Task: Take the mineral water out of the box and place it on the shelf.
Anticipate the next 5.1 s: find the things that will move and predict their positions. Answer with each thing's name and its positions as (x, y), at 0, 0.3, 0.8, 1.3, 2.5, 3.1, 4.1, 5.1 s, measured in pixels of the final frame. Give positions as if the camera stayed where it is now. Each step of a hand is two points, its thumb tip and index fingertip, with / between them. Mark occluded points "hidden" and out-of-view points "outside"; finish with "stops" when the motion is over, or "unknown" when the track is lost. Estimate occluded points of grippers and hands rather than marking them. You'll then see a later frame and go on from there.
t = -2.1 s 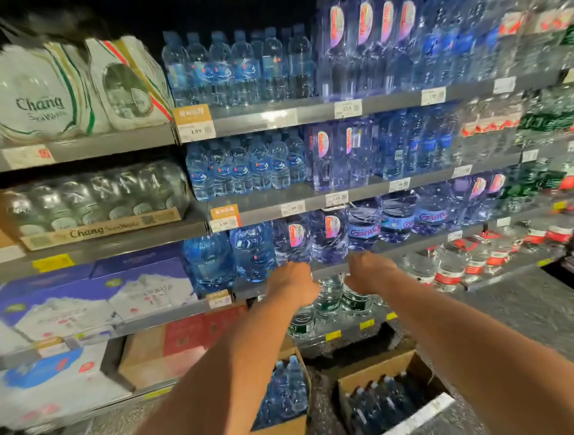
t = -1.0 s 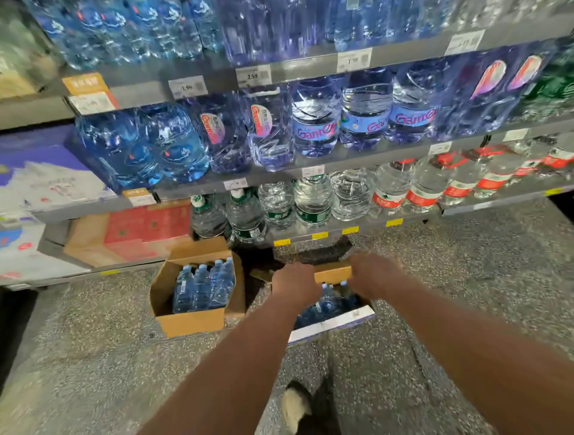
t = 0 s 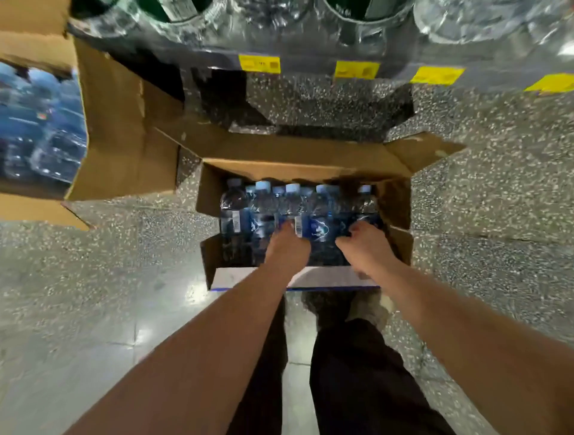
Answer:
small blue-label water bottle: (323, 220) (326, 223) (334, 225) (350, 223) hidden hidden hidden hidden
left hand: (299, 240)/(293, 227) (303, 242)/(285, 232) (319, 231)/(291, 228) (318, 239)/(306, 224) unknown
right hand: (340, 238)/(345, 243) (316, 241)/(333, 230) (321, 245)/(338, 231) (329, 246)/(344, 228) unknown

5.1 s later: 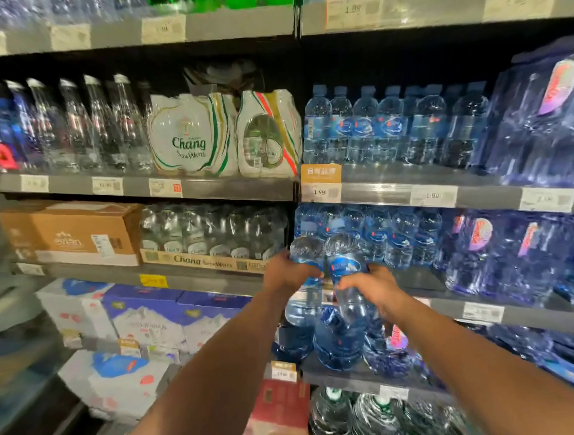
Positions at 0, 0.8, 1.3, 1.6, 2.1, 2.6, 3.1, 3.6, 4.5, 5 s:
small blue-label water bottle: (306, 278) (305, 234) (305, 236) stops
small blue-label water bottle: (349, 276) (337, 236) (331, 240) stops
left hand: (330, 274)/(309, 261) (317, 238)/(305, 230) (317, 248)/(303, 235) (310, 255)/(294, 244) (309, 262)/(300, 262) (315, 309)/(305, 299) outside outside outside outside
right hand: (332, 286)/(347, 275) (327, 246)/(351, 239) (322, 259)/(340, 246) (321, 259)/(341, 251) (338, 269)/(347, 270) (355, 308)/(363, 297) outside outside outside outside

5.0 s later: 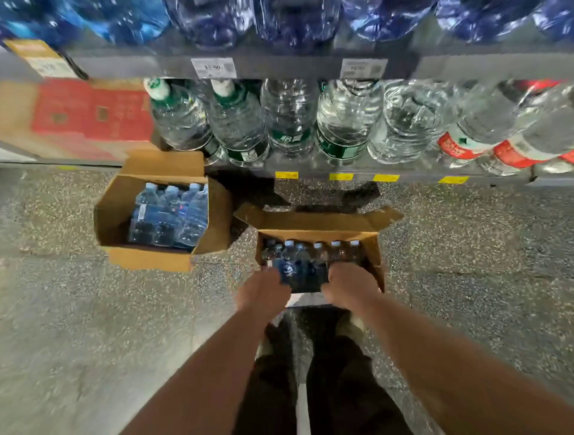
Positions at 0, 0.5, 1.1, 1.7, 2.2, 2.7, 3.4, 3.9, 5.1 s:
small blue-label water bottle: (272, 257) (272, 257) (271, 258) (276, 261) (288, 262) (249, 277) hidden hidden hidden
small blue-label water bottle: (289, 263) (289, 263) (295, 264) (312, 262) (320, 261) (287, 273) hidden hidden hidden
left hand: (284, 282)/(279, 281) (275, 273)/(270, 270) (280, 265)/(261, 268) (290, 269)/(270, 268) (301, 270)/(289, 265) (270, 283)/(254, 267) unknown
right hand: (323, 284)/(330, 282) (292, 276)/(299, 272) (291, 279)/(304, 274) (303, 278)/(321, 272) (312, 284)/(316, 274) (266, 296)/(283, 271) unknown

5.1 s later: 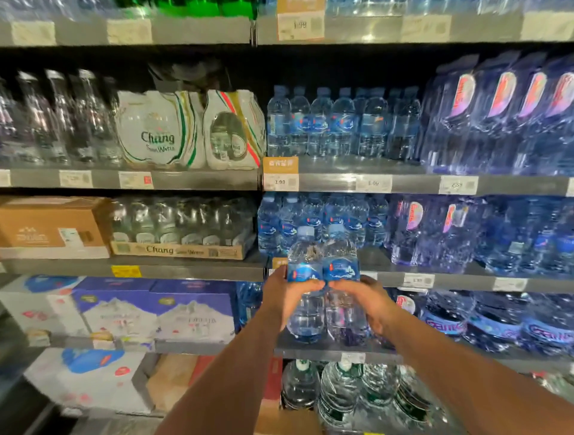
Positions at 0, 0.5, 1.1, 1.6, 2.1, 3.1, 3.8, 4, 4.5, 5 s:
small blue-label water bottle: (306, 283) (321, 232) (318, 230) stops
small blue-label water bottle: (343, 283) (348, 229) (342, 230) stops
left hand: (327, 287)/(310, 273) (334, 239)/(322, 233) (329, 239)/(309, 226) (327, 243)/(306, 233) (316, 250)/(304, 240) (331, 326)/(325, 319) (468, 422)/(451, 409) outside outside outside
right hand: (328, 282)/(333, 279) (334, 235)/(342, 232) (328, 246)/(342, 236) (336, 253)/(350, 246) (343, 258)/(350, 253) (367, 329)/(376, 319) (543, 434)/(538, 411) outside outside outside

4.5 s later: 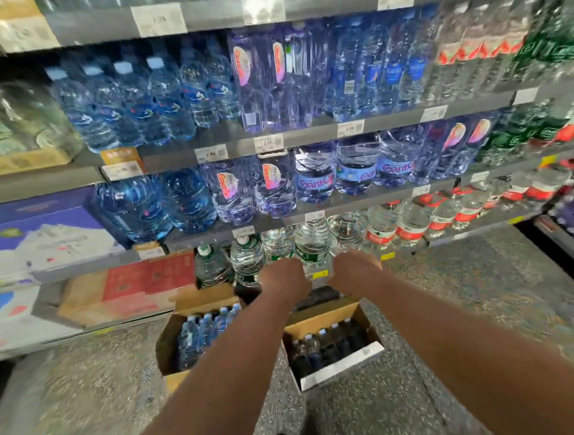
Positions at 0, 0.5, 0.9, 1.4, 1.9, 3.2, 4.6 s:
small blue-label water bottle: (313, 351) (313, 351) (313, 351) (313, 351) (317, 355) (314, 347) (251, 299)
small blue-label water bottle: (327, 346) (327, 346) (327, 346) (327, 346) (330, 348) (330, 340) (286, 290)
left hand: (303, 276)/(294, 271) (322, 263)/(316, 261) (338, 287)/(329, 288) (326, 344)/(322, 347) (327, 364)/(319, 362) (324, 349)/(311, 352) (277, 309)/(262, 302)
right hand: (335, 276)/(341, 278) (343, 258)/(345, 258) (356, 276)/(358, 277) (347, 337)/(348, 338) (330, 356)/(335, 353) (325, 349)/(333, 346) (277, 323)/(280, 300)

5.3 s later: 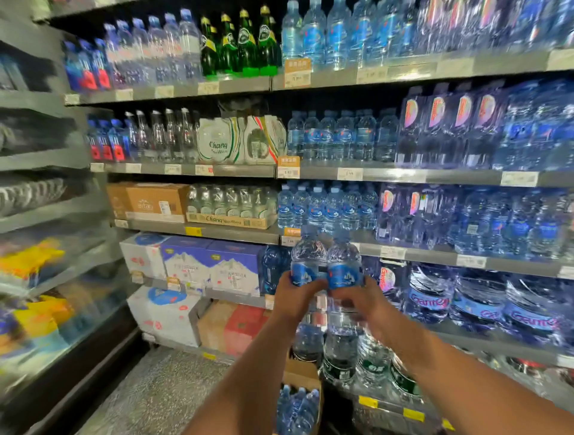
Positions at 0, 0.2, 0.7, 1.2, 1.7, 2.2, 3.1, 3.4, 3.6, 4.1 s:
small blue-label water bottle: (309, 274) (330, 263) (339, 248) (311, 231) (329, 227) (342, 209) (347, 213) stops
small blue-label water bottle: (344, 276) (366, 263) (369, 247) (335, 232) (348, 221) (361, 208) stops
left hand: (327, 284)/(312, 276) (353, 273)/(333, 268) (357, 253)/(337, 239) (321, 240)/(311, 222) (336, 236)/(328, 222) (353, 215)/(341, 209) (355, 219)/(340, 210) (345, 215)/(339, 214) (342, 216)/(342, 217) (343, 214)/(346, 215)
right hand: (328, 295)/(341, 280) (353, 282)/(361, 269) (353, 260)/(371, 249) (321, 243)/(343, 235) (339, 234)/(353, 225) (353, 218)/(368, 211) (358, 223)/(372, 218) (369, 231)/(373, 228) (375, 221)/(375, 221) (374, 221)/(374, 222)

